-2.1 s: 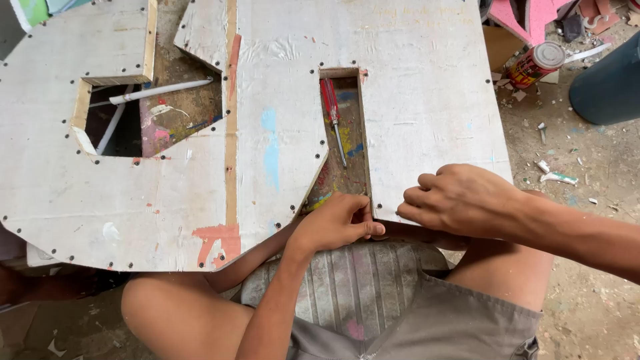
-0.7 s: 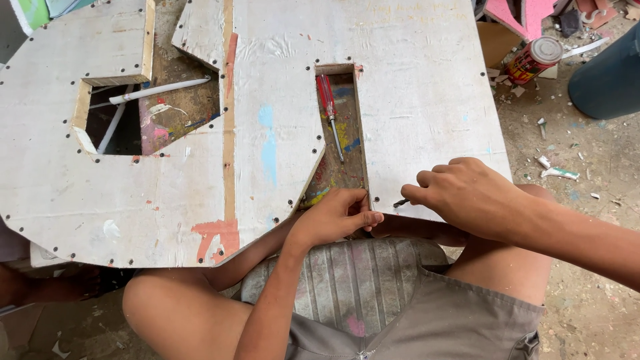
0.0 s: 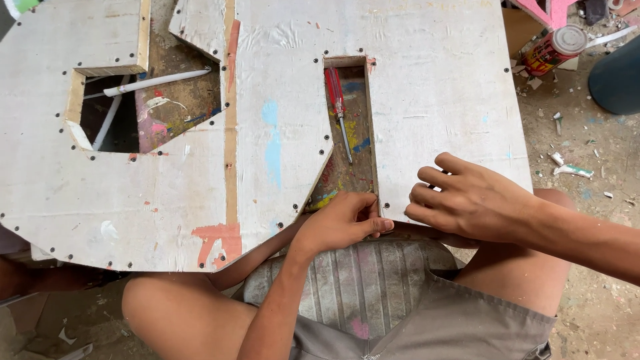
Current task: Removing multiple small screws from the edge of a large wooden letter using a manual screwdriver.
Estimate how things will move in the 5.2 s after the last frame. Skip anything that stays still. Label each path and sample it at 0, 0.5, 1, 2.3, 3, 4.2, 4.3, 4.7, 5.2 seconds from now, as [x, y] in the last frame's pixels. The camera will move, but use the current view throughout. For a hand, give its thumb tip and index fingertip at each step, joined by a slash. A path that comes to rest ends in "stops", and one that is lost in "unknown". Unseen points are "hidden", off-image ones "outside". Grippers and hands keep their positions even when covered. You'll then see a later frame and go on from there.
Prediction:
black metal drill bit: [431, 187] [408, 211] [408, 211] hidden [411, 212] hidden hidden [411, 213] hidden
left hand: [396, 225]/[371, 230] [396, 222]/[371, 228] [394, 223]/[375, 230] [396, 232]/[370, 229] [394, 232]/[368, 228] [389, 249]/[376, 237] [389, 252]/[377, 236] [389, 230]/[372, 232] [389, 227]/[368, 226]
right hand: [420, 204]/[426, 208] [431, 208]/[424, 207] [412, 208]/[437, 215] [425, 211]/[423, 210] [419, 215]/[439, 207] [430, 217]/[440, 235] [429, 212]/[444, 226] [420, 211]/[436, 210] [433, 216]/[443, 220]

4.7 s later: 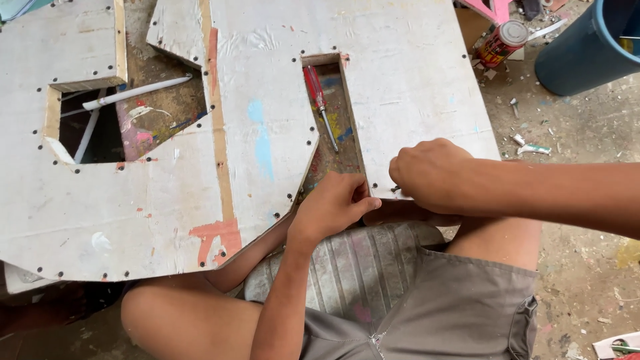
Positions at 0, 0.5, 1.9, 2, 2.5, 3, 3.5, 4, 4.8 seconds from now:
left hand: [379, 204]/[364, 209] [379, 202]/[359, 204] [380, 200]/[363, 202] [382, 200]/[361, 202] [376, 202]/[360, 203] [380, 202]/[364, 205] [378, 203]/[353, 202] [373, 207]/[357, 207] [377, 202]/[358, 203]
right hand: [404, 186]/[418, 184] [417, 189]/[426, 191] [418, 188]/[434, 184] [415, 191]/[434, 190] [406, 180]/[423, 190] [408, 191]/[421, 186] [412, 182]/[426, 197] [401, 188]/[417, 190] [415, 198]/[431, 195]

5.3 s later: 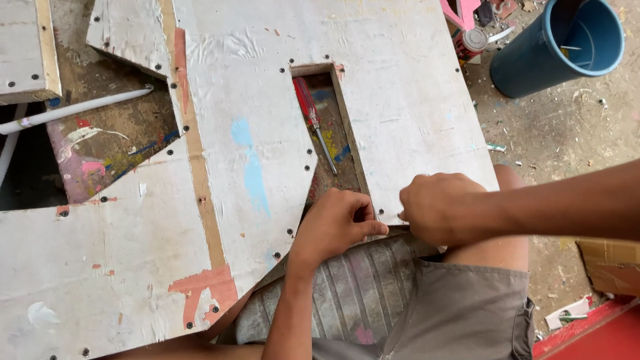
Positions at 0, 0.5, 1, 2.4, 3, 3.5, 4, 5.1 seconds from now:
black metal drill bit: hidden [431, 217] [505, 175] [485, 180] [489, 176] [444, 220] [448, 230] [426, 214]
left hand: [391, 231]/[370, 234] [399, 233]/[375, 236] [395, 225]/[375, 216] [398, 209]/[369, 208] [406, 210]/[371, 207] [393, 194]/[372, 205] [398, 191]/[398, 188] [411, 219]/[416, 211]
right hand: [413, 211]/[434, 221] [424, 203]/[434, 238] [496, 167]/[488, 180] [476, 174]/[474, 181] [488, 180]/[499, 174] [450, 236]/[430, 204] [451, 236]/[438, 226] [437, 226]/[450, 221]

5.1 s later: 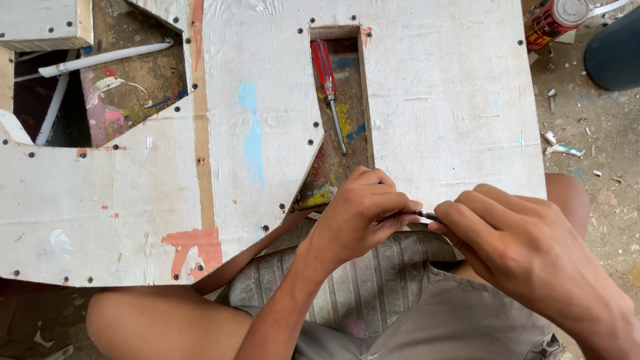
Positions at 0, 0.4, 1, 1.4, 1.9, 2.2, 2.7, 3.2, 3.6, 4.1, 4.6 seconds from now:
black metal drill bit: [428, 216] [431, 211] [431, 216] [413, 214] [419, 213] hidden hidden hidden hidden [437, 210] [440, 216]
left hand: [414, 218]/[420, 210] [409, 213]/[418, 213] [404, 213]/[419, 219] [399, 212]/[417, 213] [411, 209]/[431, 193] [426, 225]/[441, 204] [432, 224]/[444, 235] [443, 218]/[438, 231] [442, 221]/[455, 215] [443, 223]/[426, 223] [440, 223]/[457, 222]
right hand: [434, 232]/[451, 229] [430, 216]/[471, 225] [416, 211]/[453, 239] [472, 210]/[436, 204] [452, 212]/[463, 214] [430, 221]/[460, 214] [466, 234]/[455, 224] [459, 217]/[462, 213] [435, 209]/[461, 222] [467, 216]/[470, 216] [473, 214]/[470, 215]

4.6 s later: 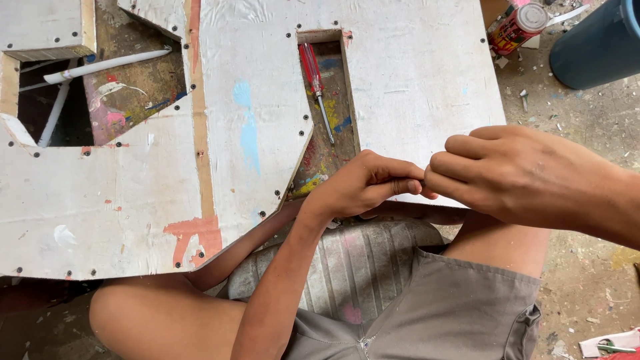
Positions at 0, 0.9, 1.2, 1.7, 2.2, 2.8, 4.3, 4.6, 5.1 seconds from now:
left hand: [421, 188]/[436, 188] [429, 200]/[435, 188] [423, 191]/[427, 192] [429, 187]/[435, 190] [424, 189]/[437, 188] [421, 191]/[439, 174] [441, 192]/[431, 194] [422, 179]/[421, 188] [412, 183]/[419, 189]
right hand: [450, 181]/[448, 181] [426, 174]/[457, 213] [460, 184]/[436, 182] [456, 179]/[459, 189] [461, 183]/[448, 188] [429, 170]/[458, 214] [432, 185]/[469, 201] [455, 182]/[432, 173] [442, 170]/[422, 170]

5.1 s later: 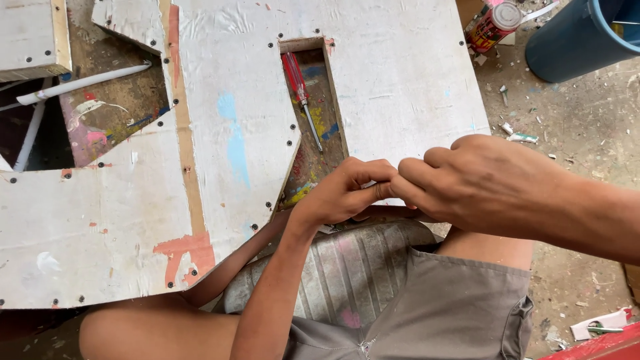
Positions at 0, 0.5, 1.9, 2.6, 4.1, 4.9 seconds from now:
left hand: [400, 190]/[407, 195] [402, 204]/[400, 179] [420, 203]/[420, 179] [409, 188]/[408, 200] [393, 194]/[377, 210] [399, 196]/[406, 199]
right hand: [428, 176]/[409, 176] [423, 175]/[444, 181] [425, 185]/[453, 185] [450, 191]/[432, 191] [414, 185]/[417, 192] [395, 176]/[417, 202]

